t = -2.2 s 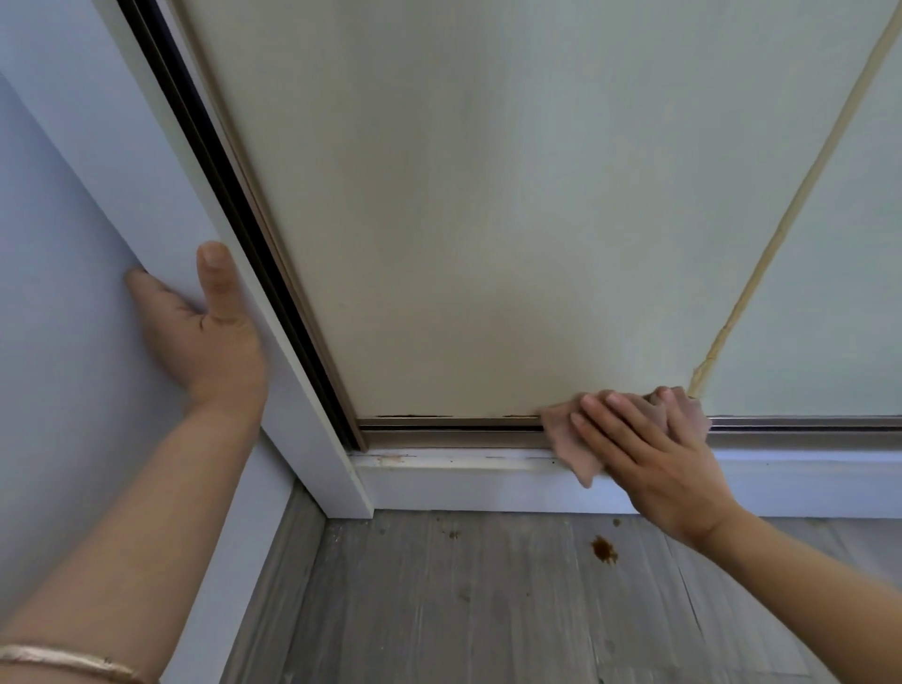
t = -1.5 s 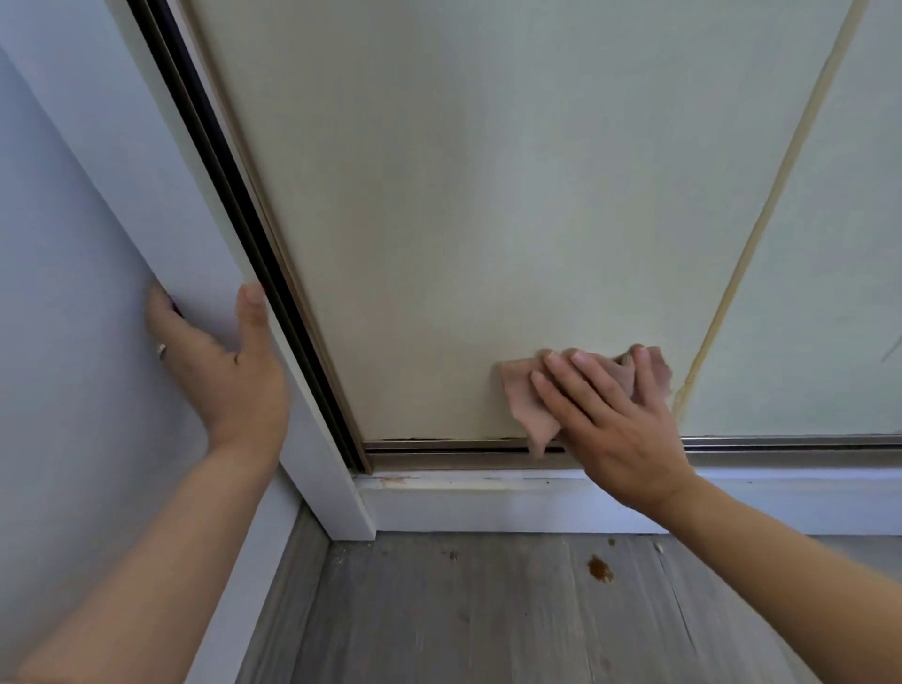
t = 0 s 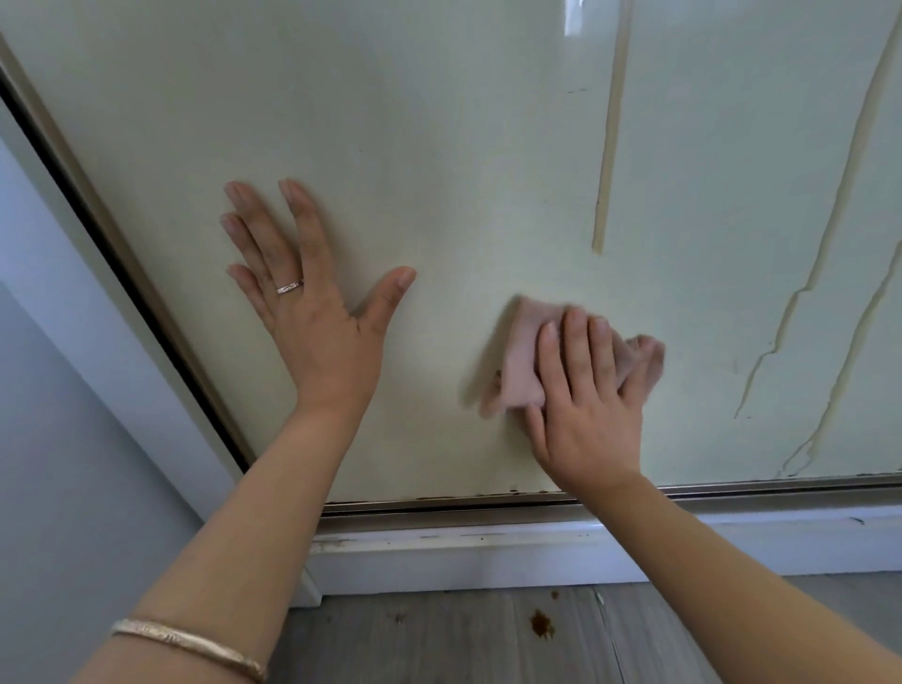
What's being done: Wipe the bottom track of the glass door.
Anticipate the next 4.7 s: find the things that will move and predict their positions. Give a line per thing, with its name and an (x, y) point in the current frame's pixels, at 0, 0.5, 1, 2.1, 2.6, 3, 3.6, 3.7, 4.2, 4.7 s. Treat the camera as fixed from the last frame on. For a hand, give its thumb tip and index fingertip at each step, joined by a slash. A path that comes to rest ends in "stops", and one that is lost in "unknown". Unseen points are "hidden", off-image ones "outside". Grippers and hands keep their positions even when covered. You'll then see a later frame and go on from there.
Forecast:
pink cleaning cloth: (568, 355) (566, 397) (567, 419) (541, 504) (592, 503) (576, 476) (583, 407) (582, 402) (584, 405) (617, 107)
left hand: (409, 253)/(282, 188) (403, 257)/(277, 194) (435, 333)/(324, 272) (449, 416)/(360, 360) (449, 414)/(360, 359) (448, 415)/(362, 356) (444, 414)/(360, 354) (445, 413)/(363, 350) (461, 389)/(371, 321) (494, 55)/outside
right hand: (522, 381)/(550, 315) (527, 418)/(536, 360) (531, 438)/(534, 386) (552, 518)/(504, 478) (601, 520)/(551, 479) (557, 491)/(538, 447) (549, 428)/(553, 376) (544, 422)/(559, 370) (550, 429)/(567, 376) (548, 171)/(593, 45)

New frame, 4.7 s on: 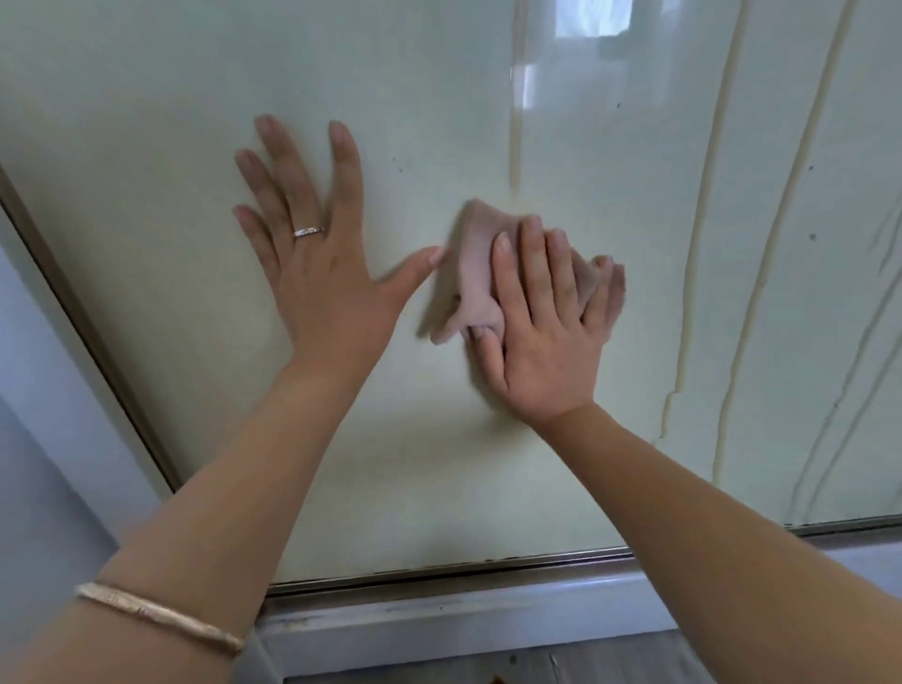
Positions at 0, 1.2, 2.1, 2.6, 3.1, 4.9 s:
pink cleaning cloth: (528, 272) (551, 150) outside outside hidden hidden
left hand: (437, 238)/(328, 127) (436, 238)/(331, 132) outside outside unknown
right hand: (482, 311)/(509, 231) (497, 188)/(535, 95) outside outside unknown

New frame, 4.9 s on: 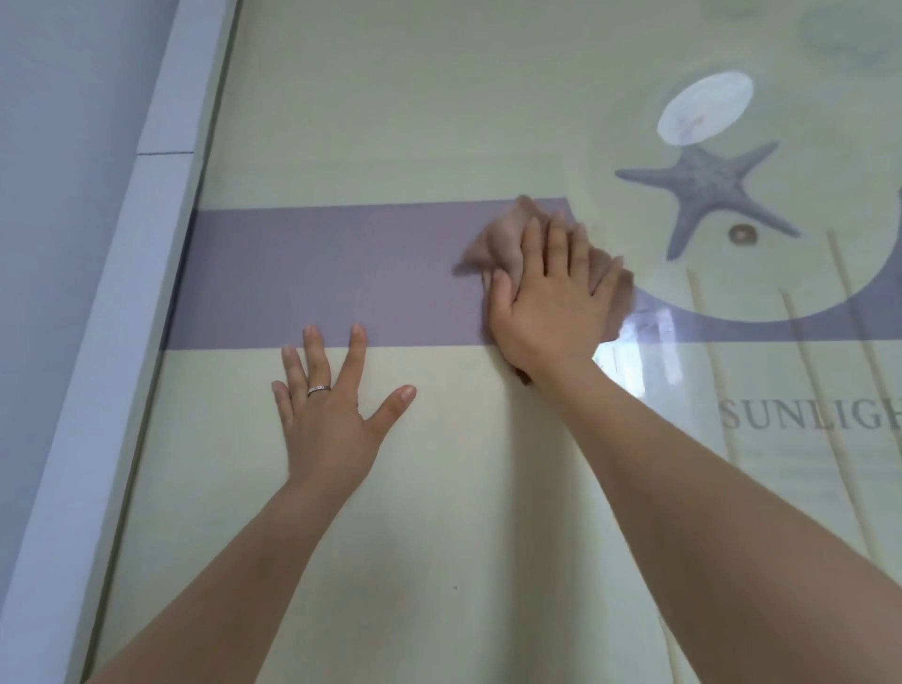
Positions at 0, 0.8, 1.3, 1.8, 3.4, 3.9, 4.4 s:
pink cleaning cloth: hidden hidden hidden (621, 340) (746, 316) (701, 347) (652, 380)
left hand: (408, 383)/(351, 314) (407, 383)/(354, 318) (450, 377)/(384, 310) (524, 396)/(455, 319) (535, 398)/(456, 322) (534, 398)/(457, 321) (524, 396)/(455, 321)

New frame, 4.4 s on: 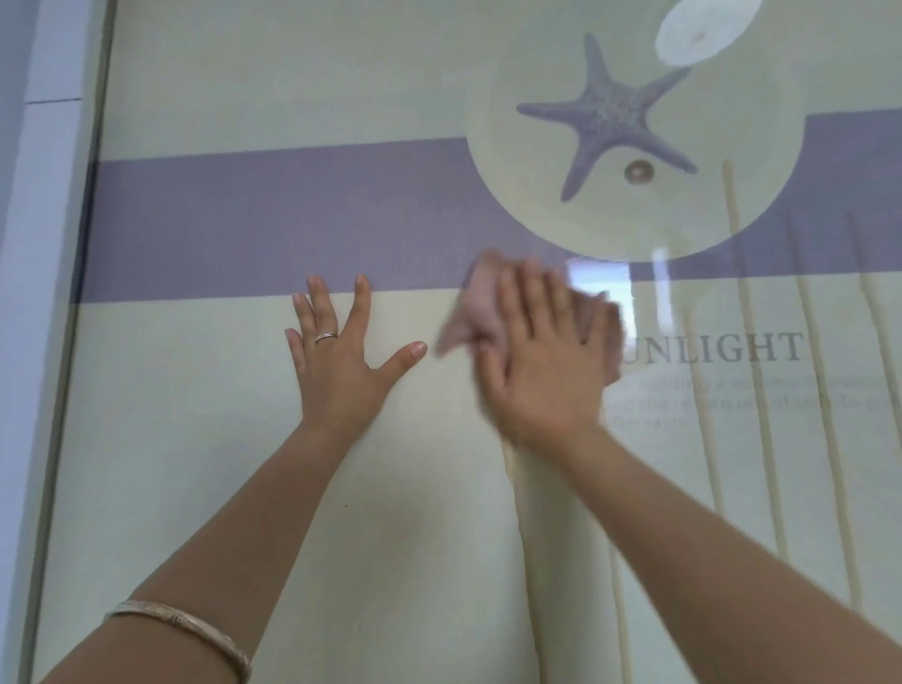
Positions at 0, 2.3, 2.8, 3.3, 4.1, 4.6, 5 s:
pink cleaning cloth: (530, 320) (570, 421) (577, 428) (583, 434) (574, 611) (584, 640) (596, 582)
left hand: (418, 338)/(352, 267) (439, 459)/(369, 378) (439, 458)/(373, 378) (440, 458)/(371, 378) (487, 579)/(415, 481) stops
right hand: (491, 322)/(497, 268) (517, 435)/(540, 383) unknown

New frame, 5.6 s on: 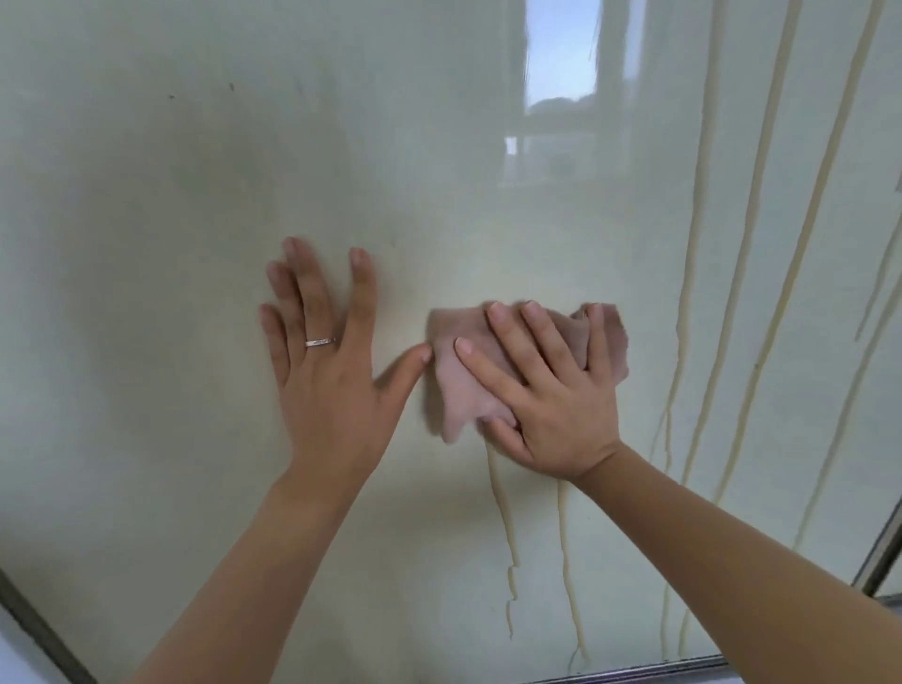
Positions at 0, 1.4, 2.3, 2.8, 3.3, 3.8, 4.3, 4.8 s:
pink cleaning cloth: (521, 361) (517, 468) (516, 474) (530, 508) (530, 558) (527, 566) (522, 578) (526, 592)
left hand: (427, 329)/(351, 248) (421, 341)/(347, 251) (428, 508)/(362, 451) (428, 508)/(359, 449) (428, 509)/(357, 450) (435, 561)/(370, 511) (434, 576)/(372, 535) (435, 579)/(371, 535)
right hand: (475, 393)/(464, 326) (482, 493)/(464, 437) (473, 497)/(468, 443) (490, 531)/(481, 479) (497, 580)/(484, 530) (495, 583)/(485, 546) (489, 592)/(478, 557) (497, 610)/(481, 573)

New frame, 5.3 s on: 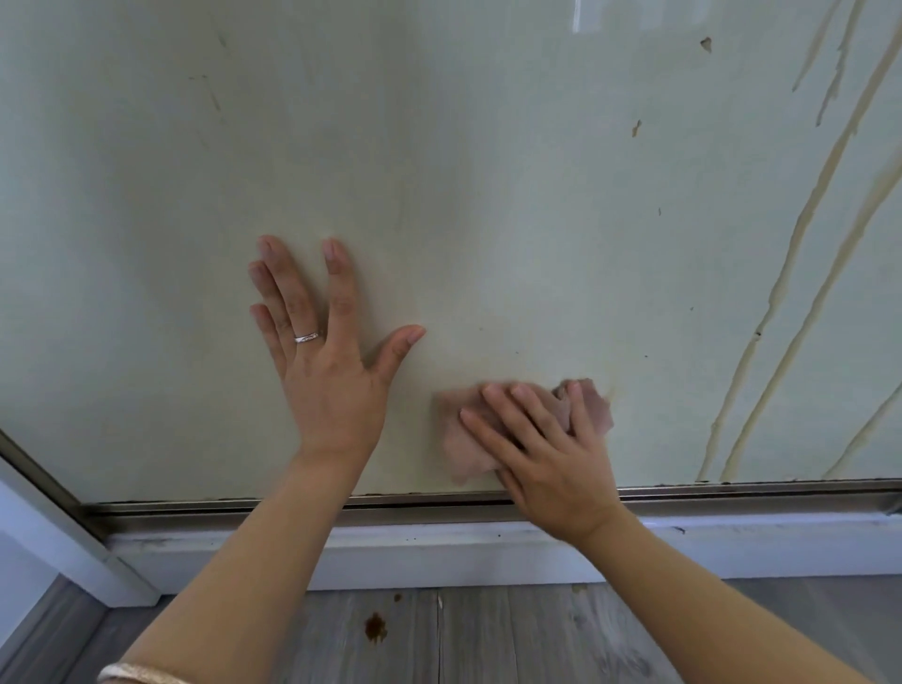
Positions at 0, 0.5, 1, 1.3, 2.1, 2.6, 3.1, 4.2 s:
pink cleaning cloth: (521, 426) (545, 449) (513, 463) (546, 426) (570, 462) (561, 493) (543, 498) (617, 425)
left hand: (416, 309)/(320, 237) (413, 310)/(318, 240) (415, 310)/(320, 240) (413, 309)/(320, 239) (470, 407)/(394, 335) (473, 412)/(398, 343) (473, 412)/(390, 347) (514, 390)/(440, 308)
right hand: (495, 447)/(470, 399) (519, 460)/(497, 415) (498, 476)/(469, 431) (511, 445)/(500, 397) (544, 476)/(521, 436) (550, 507)/(519, 470) (540, 513)/(506, 474) (584, 442)/(597, 390)

